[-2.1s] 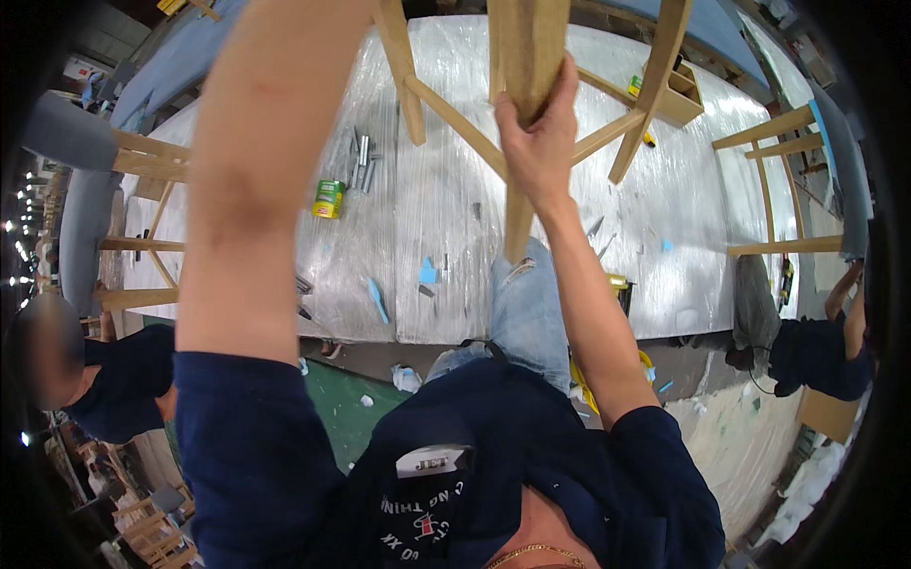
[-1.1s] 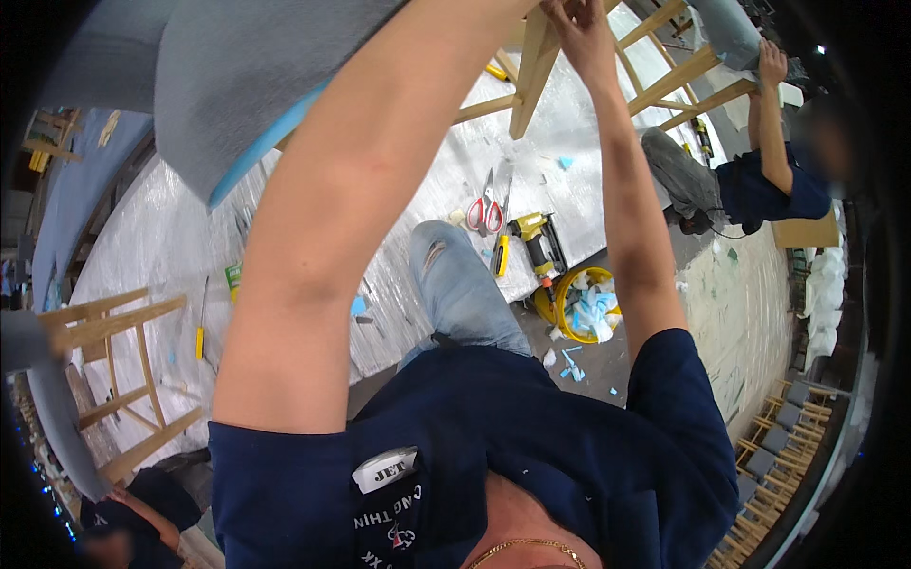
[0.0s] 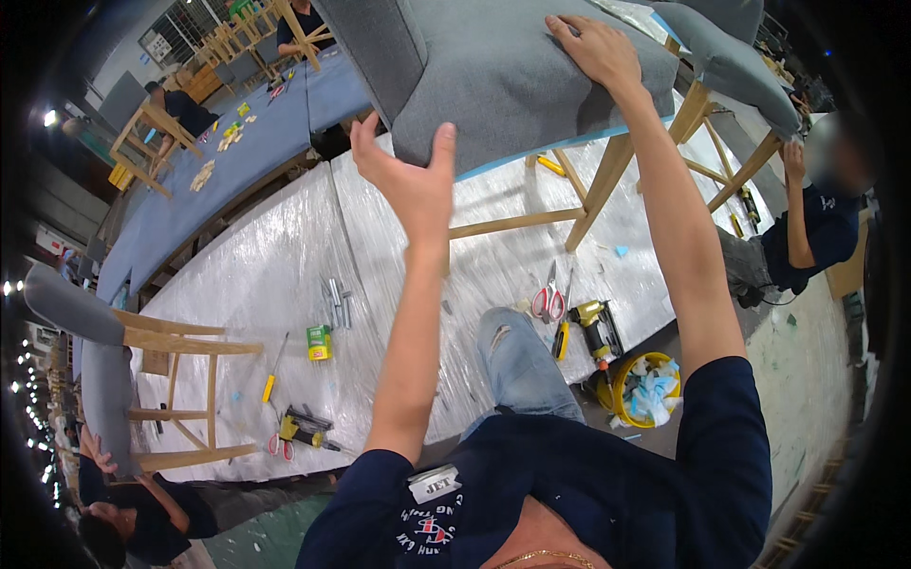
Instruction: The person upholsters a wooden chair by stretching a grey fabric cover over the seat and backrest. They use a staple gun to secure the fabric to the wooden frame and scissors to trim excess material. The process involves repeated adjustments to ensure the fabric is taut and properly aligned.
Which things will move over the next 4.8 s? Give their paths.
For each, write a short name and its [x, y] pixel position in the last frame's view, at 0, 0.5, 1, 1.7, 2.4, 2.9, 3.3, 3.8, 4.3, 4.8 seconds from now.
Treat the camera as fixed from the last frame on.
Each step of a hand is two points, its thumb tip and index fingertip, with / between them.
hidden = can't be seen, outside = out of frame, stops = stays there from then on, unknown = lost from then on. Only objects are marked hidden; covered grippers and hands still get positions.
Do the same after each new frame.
wooden chair with grey fabric cover: [498, 92] [495, 95] [507, 84] [524, 84] [534, 79] [518, 86] [527, 85] [532, 82] [525, 91] [518, 90]
left hand: [456, 129]/[382, 114] [429, 138]/[410, 137] [419, 153]/[415, 148] [407, 154]/[407, 145] [412, 143]/[397, 139] [411, 142]/[392, 138] [404, 143]/[388, 146] [396, 145]/[377, 143] [367, 149]/[350, 143] [412, 146]/[403, 135]
right hand: [549, 26]/[562, 18] [556, 28]/[562, 25] [579, 9]/[579, 5] [421, 67]/[459, 30] [425, 92]/[444, 48] [652, 103]/[635, 112] [664, 105]/[634, 124] [659, 118]/[631, 139] [638, 121]/[611, 144] [665, 68]/[660, 68]

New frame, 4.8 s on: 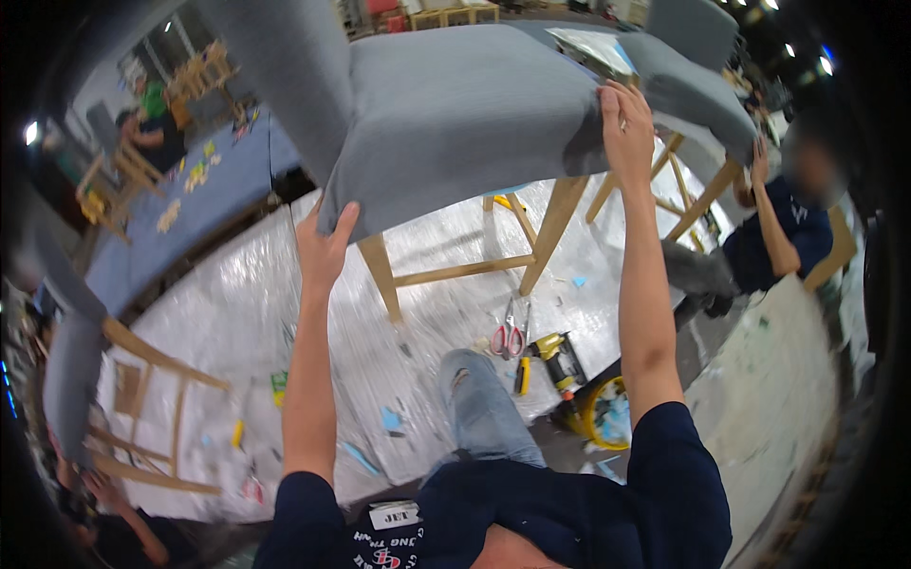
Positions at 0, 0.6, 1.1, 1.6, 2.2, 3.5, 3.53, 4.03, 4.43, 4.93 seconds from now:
wooden chair with grey fabric cover: [455, 142] [473, 152] [458, 135] [434, 147] [446, 146] [460, 145] [463, 143] [463, 158] [460, 131] [445, 87]
left hand: [353, 205]/[346, 193] [387, 203]/[381, 198] [383, 197]/[377, 195] [366, 207]/[358, 195] [349, 200]/[339, 189] [352, 200]/[348, 202] [357, 200]/[354, 203] [355, 206]/[352, 212] [358, 195]/[352, 198] [352, 121]/[307, 94]
right hand: [611, 102]/[607, 102] [383, 121]/[408, 78] [560, 94]/[561, 77] [481, 92]/[484, 79] [484, 139]/[513, 119] [504, 171]/[478, 200] [492, 171]/[468, 202] [502, 197]/[480, 223] [493, 169]/[466, 191] [463, 111]/[437, 132]

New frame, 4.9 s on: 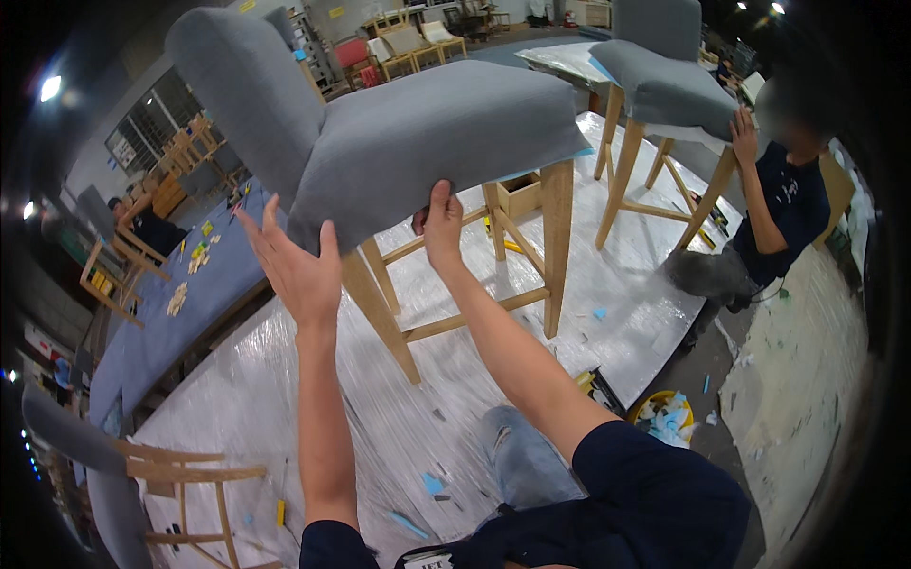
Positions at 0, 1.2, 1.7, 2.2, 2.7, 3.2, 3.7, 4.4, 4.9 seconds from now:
wooden chair with grey fabric cover: [420, 156] [418, 168] [425, 163] [429, 174] [424, 178] [429, 160] [399, 138] [396, 222] [352, 297]
yellow and black pneumatic staple gun: [598, 388] [598, 388] [626, 374] [584, 296] [519, 286] [591, 329] [616, 402] [602, 403] [607, 424]
left hand: [331, 219]/[279, 198] [452, 174]/[487, 113] [465, 175]/[500, 112] [454, 173]/[499, 116] [450, 185]/[501, 126] [443, 163]/[489, 109] [354, 151]/[367, 84] [316, 266]/[282, 223] [316, 443]/[245, 405]
right hand: [443, 180]/[422, 206] [593, 405]/[580, 410] [630, 359]/[624, 364] [538, 286]/[545, 259] [470, 281]/[480, 259] [543, 338]/[558, 322] [604, 399]/[602, 399] [576, 402]/[583, 410] [534, 167]/[511, 167]

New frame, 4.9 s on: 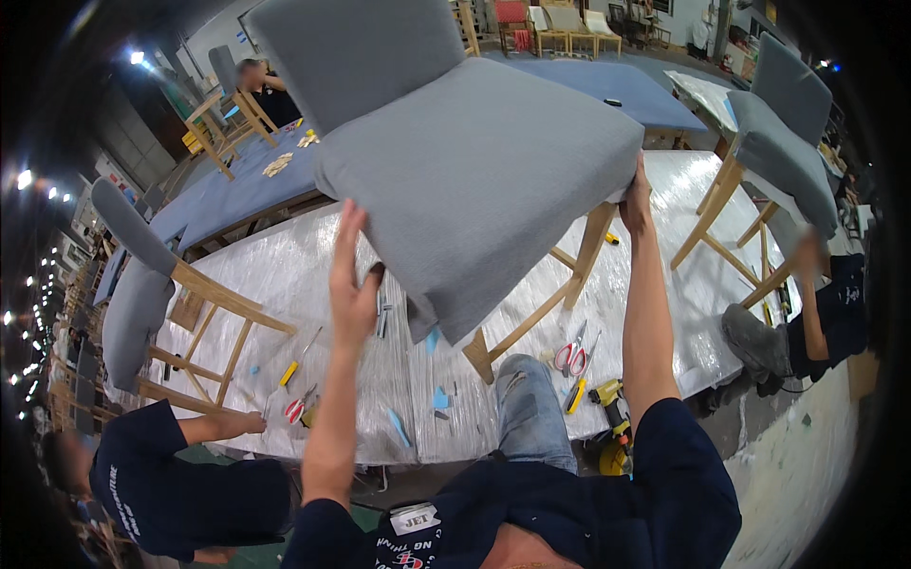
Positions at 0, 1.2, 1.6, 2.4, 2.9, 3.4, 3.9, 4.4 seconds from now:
wooden chair with grey fabric cover: [470, 178] [458, 185] [429, 190] [455, 200] [419, 181] [474, 155] [477, 152] [487, 151]
left hand: [391, 267]/[355, 209] [299, 204]/[304, 180] [316, 175]/[312, 160] [537, 248]/[558, 221] [359, 135]/[349, 116] [383, 148]/[397, 136] [352, 132]/[416, 140] [407, 98]/[417, 95]
right hand: [640, 152]/[623, 150] [615, 220]/[594, 201] [559, 241]/[546, 238] [550, 243]/[540, 277] [499, 258]/[554, 223] [587, 172]/[624, 147] [544, 116]/[539, 103] [504, 100]/[499, 114]

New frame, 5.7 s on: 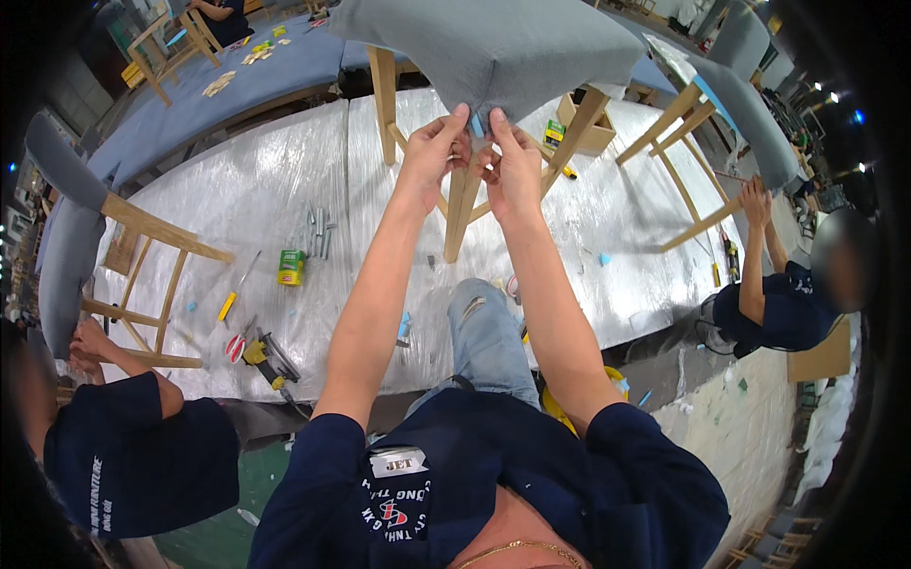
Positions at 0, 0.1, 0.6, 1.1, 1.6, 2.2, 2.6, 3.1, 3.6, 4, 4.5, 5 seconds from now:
wooden chair with grey fabric cover: [484, 50] [482, 47] [488, 66] [487, 52] [488, 60] [509, 54] [474, 66] [471, 36] [535, 52] [553, 63] [505, 51] [510, 56]
left hand: [461, 107]/[464, 134] [456, 101]/[463, 129] [459, 134]/[470, 160] [498, 110]/[492, 113] [502, 112]/[488, 108] [491, 107]/[486, 97] [487, 107]/[479, 109] [483, 120]/[461, 106] [587, 149]/[571, 146] [616, 170]/[599, 168] [603, 169]/[582, 159] [439, 122]/[447, 117]
right hand: [505, 109]/[490, 133] [501, 110]/[484, 135] [492, 142]/[476, 177] [493, 129]/[483, 166] [561, 12]/[571, 11] [353, 96]/[362, 43] [426, 59]/[471, 15] [322, 106]/[320, 72] [566, 202]/[577, 182] [584, 189]/[589, 182] [559, 245]/[560, 243] [617, 204]/[608, 195]

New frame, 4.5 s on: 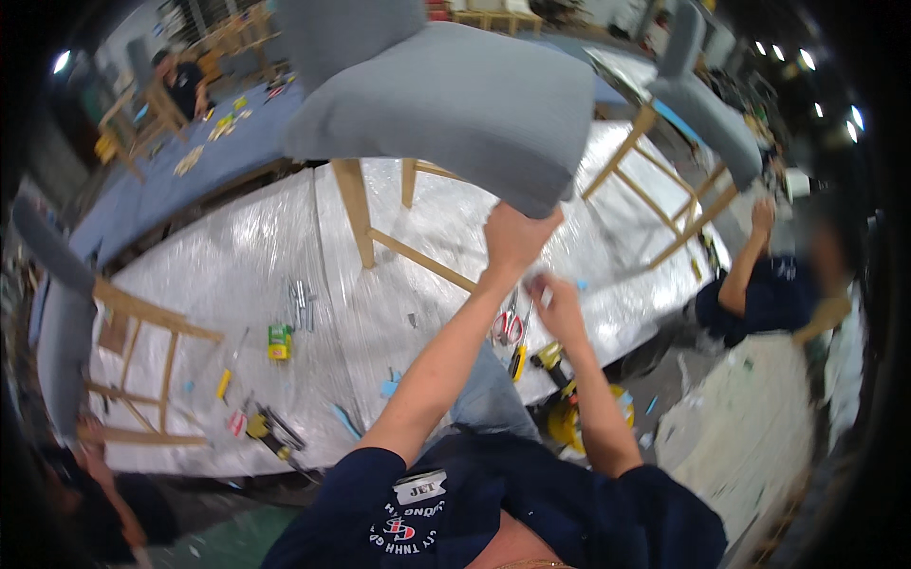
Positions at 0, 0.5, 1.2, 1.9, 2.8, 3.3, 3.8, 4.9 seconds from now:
wooden chair with grey fabric cover: [448, 114] [457, 112] [437, 124] [449, 134] [376, 174] [513, 174] [456, 181] [464, 197]
small white scrap of padding: hidden [568, 237] hidden hidden hidden [541, 271] [528, 273] hidden
left hand: [558, 208]/[538, 201] [401, 187]/[408, 180] [304, 151]/[321, 151] [265, 186]/[263, 164] [255, 220]/[251, 213] [423, 221]/[435, 189] [523, 204]/[525, 193] [543, 190]/[530, 182]
right hand: [530, 287]/[531, 284] [580, 236]/[571, 229] [550, 222]/[548, 209] [529, 235]/[519, 224] [545, 195]/[531, 186] [539, 273]/[537, 263] [526, 277]/[522, 265] [508, 361]/[522, 351]

